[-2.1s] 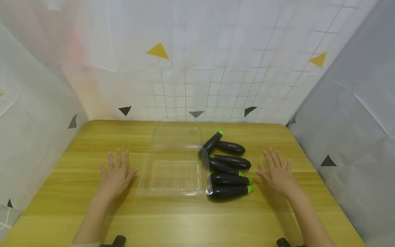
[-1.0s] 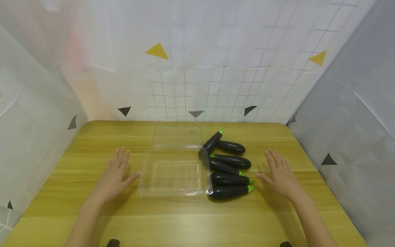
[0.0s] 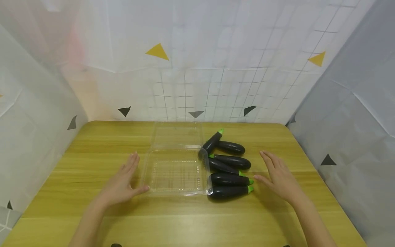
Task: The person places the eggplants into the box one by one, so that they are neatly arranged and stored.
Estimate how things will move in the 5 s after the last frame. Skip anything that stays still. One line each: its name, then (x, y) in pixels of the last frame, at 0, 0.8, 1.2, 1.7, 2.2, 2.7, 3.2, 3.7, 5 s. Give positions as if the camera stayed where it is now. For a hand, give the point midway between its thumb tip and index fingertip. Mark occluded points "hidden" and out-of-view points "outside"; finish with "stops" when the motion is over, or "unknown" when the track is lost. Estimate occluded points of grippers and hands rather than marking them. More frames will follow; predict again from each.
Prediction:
dark purple eggplant with green stem: (230, 192) (230, 192) (230, 192) (230, 192) (230, 192) (231, 194) (242, 192) (244, 182) (227, 159)
right hand: (261, 164) (251, 173) (245, 180) (241, 189) (239, 194) (237, 196) (249, 194) (252, 185) (234, 162)

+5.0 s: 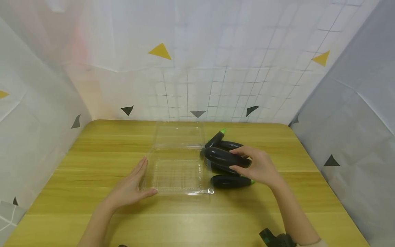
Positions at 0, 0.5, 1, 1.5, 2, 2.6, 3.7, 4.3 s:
dark purple eggplant with green stem: (228, 158) (217, 158) (209, 156) (200, 157) (192, 160) (181, 166) (177, 183) (177, 185)
right hand: (235, 162) (225, 161) (217, 160) (208, 161) (199, 162) (188, 168) (183, 184) (184, 183)

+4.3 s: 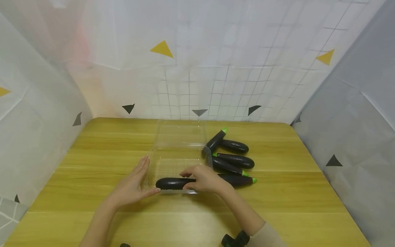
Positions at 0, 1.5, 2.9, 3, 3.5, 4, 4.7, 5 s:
right hand: (186, 182) (206, 176) (231, 170) (232, 170) (238, 169) (240, 171) (239, 174) (239, 177)

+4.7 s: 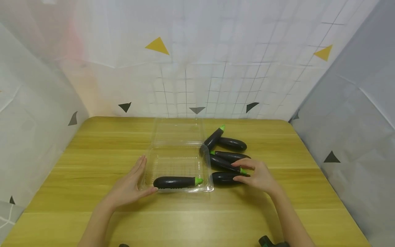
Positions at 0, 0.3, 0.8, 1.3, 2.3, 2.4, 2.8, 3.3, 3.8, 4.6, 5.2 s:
dark purple eggplant with green stem: (233, 178) (233, 178) (233, 178) (233, 179) (239, 164) (239, 163) (239, 160) (235, 158) (228, 158) (211, 156) (202, 160)
right hand: (237, 173) (237, 175) (237, 179) (238, 181) (246, 168) (246, 166) (246, 163) (242, 162) (234, 161) (219, 159) (210, 162)

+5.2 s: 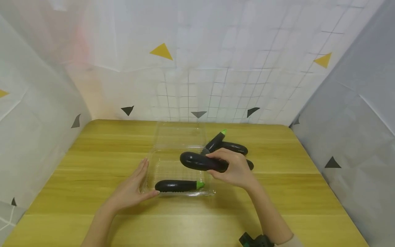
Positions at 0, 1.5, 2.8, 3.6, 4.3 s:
dark purple eggplant with green stem: (205, 163) (179, 172) stops
right hand: (212, 165) (185, 173) (188, 170) (207, 169) (223, 167)

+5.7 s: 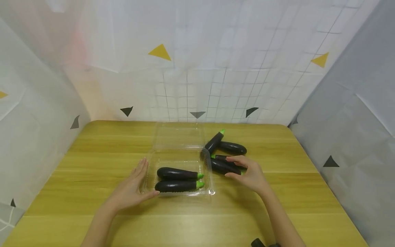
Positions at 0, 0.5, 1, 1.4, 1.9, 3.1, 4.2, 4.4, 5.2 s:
dark purple eggplant with green stem: (226, 167) (226, 167) (226, 167) (227, 169) (229, 170) (224, 155) (194, 151) (191, 151) (184, 156)
right hand: (230, 168) (233, 168) (231, 169) (229, 170) (234, 172) (230, 158) (202, 153) (199, 154) (191, 158)

